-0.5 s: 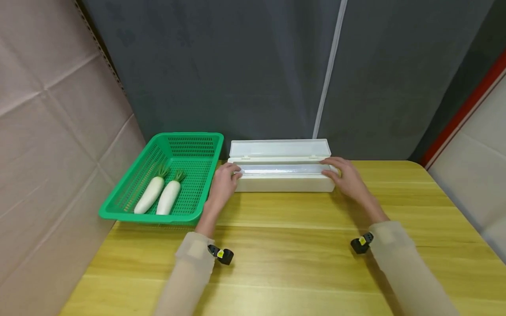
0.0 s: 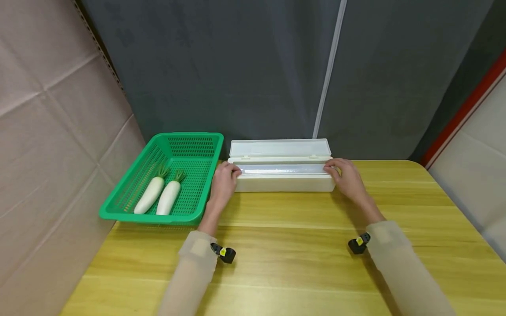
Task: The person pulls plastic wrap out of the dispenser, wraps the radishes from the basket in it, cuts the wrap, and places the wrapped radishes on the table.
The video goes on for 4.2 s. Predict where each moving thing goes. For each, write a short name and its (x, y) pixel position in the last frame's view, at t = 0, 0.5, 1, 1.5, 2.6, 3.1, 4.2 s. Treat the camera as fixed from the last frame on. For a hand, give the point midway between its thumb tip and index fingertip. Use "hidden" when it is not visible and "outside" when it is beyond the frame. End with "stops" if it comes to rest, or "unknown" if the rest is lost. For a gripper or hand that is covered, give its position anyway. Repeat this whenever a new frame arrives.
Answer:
clear plastic wrap sheet: hidden (284, 169) (290, 168) (290, 166) (289, 167) (290, 163) (290, 157)
left hand: (239, 171) (239, 169) (246, 166) (245, 164) (244, 161) (243, 156) (241, 143)
right hand: (327, 168) (330, 166) (339, 165) (337, 161) (335, 160) (338, 154) (343, 141)

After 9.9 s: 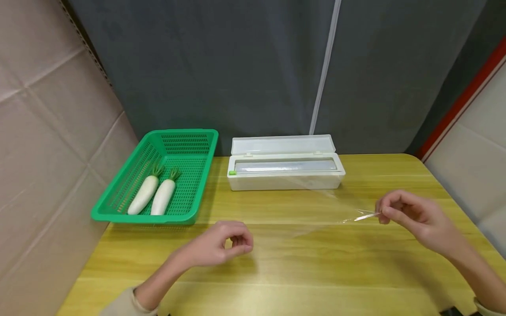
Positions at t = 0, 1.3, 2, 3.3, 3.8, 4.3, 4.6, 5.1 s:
clear plastic wrap sheet: (300, 203) (291, 215) (291, 213) (288, 219) stops
left hand: (250, 252) (242, 255) (241, 253) (230, 220) (208, 190) (183, 179) (171, 174) (164, 175)
right hand: (385, 214) (346, 253) (344, 248) stops

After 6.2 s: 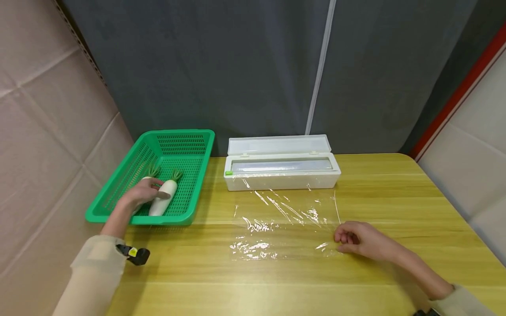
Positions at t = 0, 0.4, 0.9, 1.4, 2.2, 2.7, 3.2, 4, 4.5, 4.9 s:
white radish with green top: (163, 197) (164, 197) (162, 188) (160, 174) (189, 166) (205, 164) (225, 169) (275, 194) (287, 205) (291, 208)
left hand: (163, 190) (162, 191) (159, 180) (156, 165) (188, 157) (204, 156) (226, 164) (277, 197) (289, 208) (292, 211)

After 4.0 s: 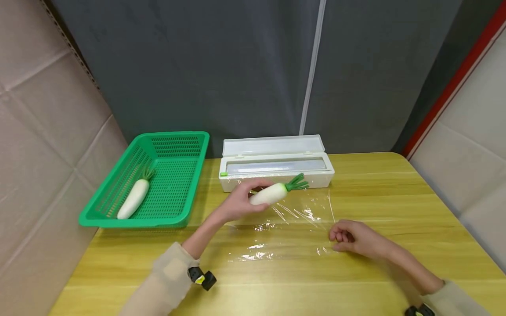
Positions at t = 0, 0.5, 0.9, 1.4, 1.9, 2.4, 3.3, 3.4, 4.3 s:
white radish with green top: (270, 194) (282, 205) (286, 208) (287, 215) (287, 216) (285, 217) (280, 218) stops
left hand: (272, 197) (284, 207) (287, 210) (289, 218) (288, 220) (281, 222) (244, 223) (241, 228) (231, 255)

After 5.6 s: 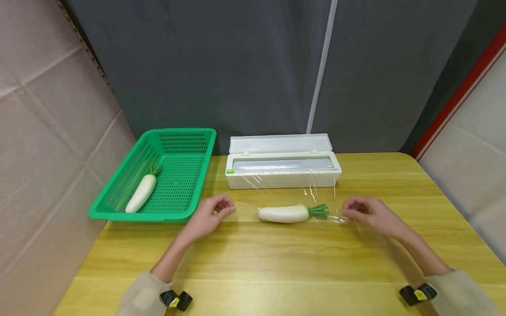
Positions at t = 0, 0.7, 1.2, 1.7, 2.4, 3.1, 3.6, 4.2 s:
left hand: (234, 211) (239, 198) (240, 197) (240, 200) (240, 208) stops
right hand: (346, 214) (343, 204) (339, 203) (337, 206) (336, 211) (334, 211) (335, 209) (339, 203)

